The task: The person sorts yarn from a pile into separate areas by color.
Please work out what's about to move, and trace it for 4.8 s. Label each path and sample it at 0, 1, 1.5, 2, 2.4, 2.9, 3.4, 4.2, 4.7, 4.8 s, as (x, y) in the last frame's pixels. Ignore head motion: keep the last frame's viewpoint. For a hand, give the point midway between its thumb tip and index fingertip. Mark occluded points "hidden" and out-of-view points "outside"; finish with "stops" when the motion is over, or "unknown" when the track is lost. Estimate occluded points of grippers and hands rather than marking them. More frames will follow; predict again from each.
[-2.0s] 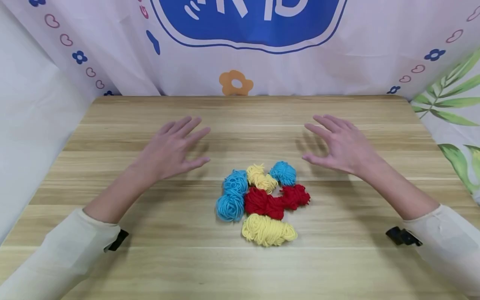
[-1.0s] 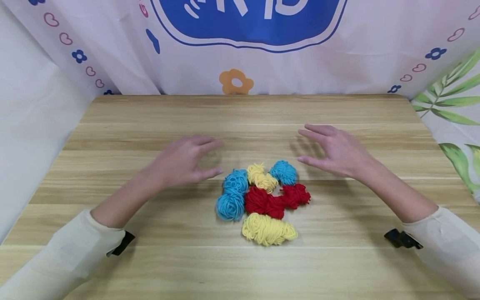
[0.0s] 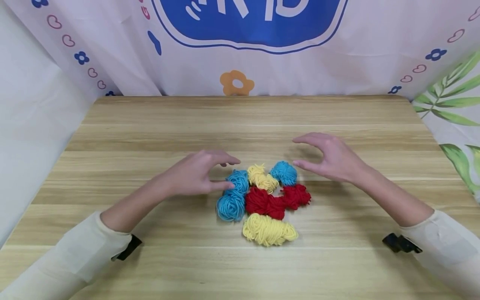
large blue yarn bundle: (233, 197) (233, 197) (234, 197) (234, 197) (233, 196) (231, 191) (228, 184) (220, 169) (215, 162) (213, 161)
left hand: (231, 175) (235, 185) (233, 188) (230, 186) (229, 183) (223, 177) (219, 170) (207, 157) (200, 149) (199, 148)
right hand: (287, 152) (284, 159) (283, 160) (284, 159) (283, 159) (281, 165) (280, 166) (280, 171) stops

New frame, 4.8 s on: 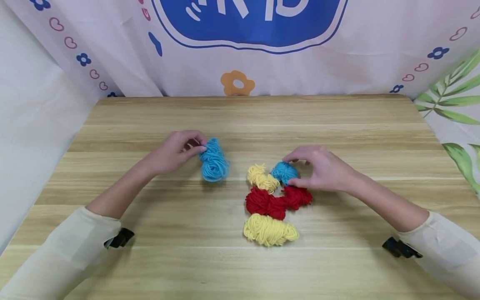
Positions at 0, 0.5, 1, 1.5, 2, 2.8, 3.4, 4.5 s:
large blue yarn bundle: (214, 161) (210, 155) (206, 153) (203, 147) (197, 142) (188, 137) (184, 135) (177, 131)
left hand: (199, 149) (196, 144) (191, 141) (187, 137) (180, 132) (171, 128) (166, 125) (159, 122)

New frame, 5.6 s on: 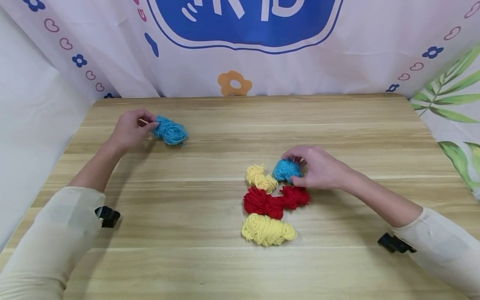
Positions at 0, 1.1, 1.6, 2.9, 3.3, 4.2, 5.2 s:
small blue yarn ball: (287, 171) (287, 162) (281, 158) (263, 150) (259, 147) (244, 142) (231, 136)
right hand: (280, 170) (281, 161) (275, 157) (257, 149) (253, 147) (237, 142) (225, 137)

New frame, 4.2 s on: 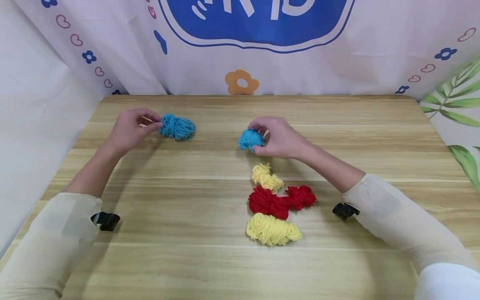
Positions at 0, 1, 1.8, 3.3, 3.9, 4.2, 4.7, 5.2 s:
small blue yarn ball: (251, 141) (238, 135) (230, 133) (222, 128) (217, 130) (215, 130) (213, 131) (209, 126)
small red yarn bundle: (301, 197) (301, 197) (298, 196) (294, 192) (288, 190) stops
left hand: (156, 124) (160, 127) (159, 131) (163, 139) (166, 142) (169, 143) (171, 145) (173, 147)
right hand: (244, 141) (231, 136) (223, 132) (215, 128) (210, 129) (209, 130) (206, 129) (203, 124)

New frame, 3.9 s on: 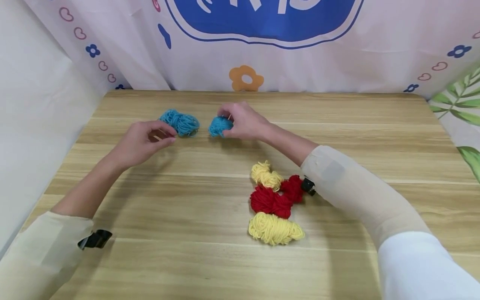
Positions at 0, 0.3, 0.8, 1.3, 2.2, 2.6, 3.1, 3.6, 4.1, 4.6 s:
small blue yarn ball: (221, 127) (219, 127) (217, 128) (213, 123) (210, 127) stops
left hand: (169, 138) (172, 140) (174, 142) (177, 143) (177, 147) (176, 148) (180, 149) (188, 150) (195, 150) (202, 153)
right hand: (213, 126) (213, 127) (210, 126) (207, 121) (205, 126) (206, 125) (215, 121) (225, 122) (230, 127) (226, 128)

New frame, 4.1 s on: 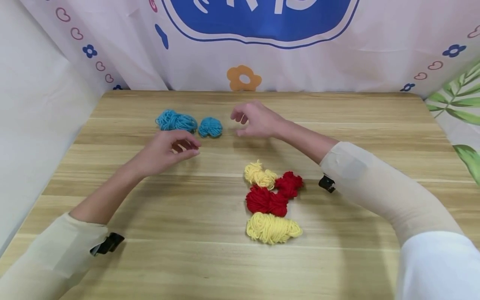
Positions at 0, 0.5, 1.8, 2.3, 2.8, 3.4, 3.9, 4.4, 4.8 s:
left hand: (193, 150) (200, 153) (220, 157) (227, 159) (232, 162) (239, 164) (241, 166) (246, 168) (247, 170)
right hand: (228, 127) (224, 128) (238, 132) (243, 132) (250, 131) (257, 132) (262, 133) (269, 137) (274, 140)

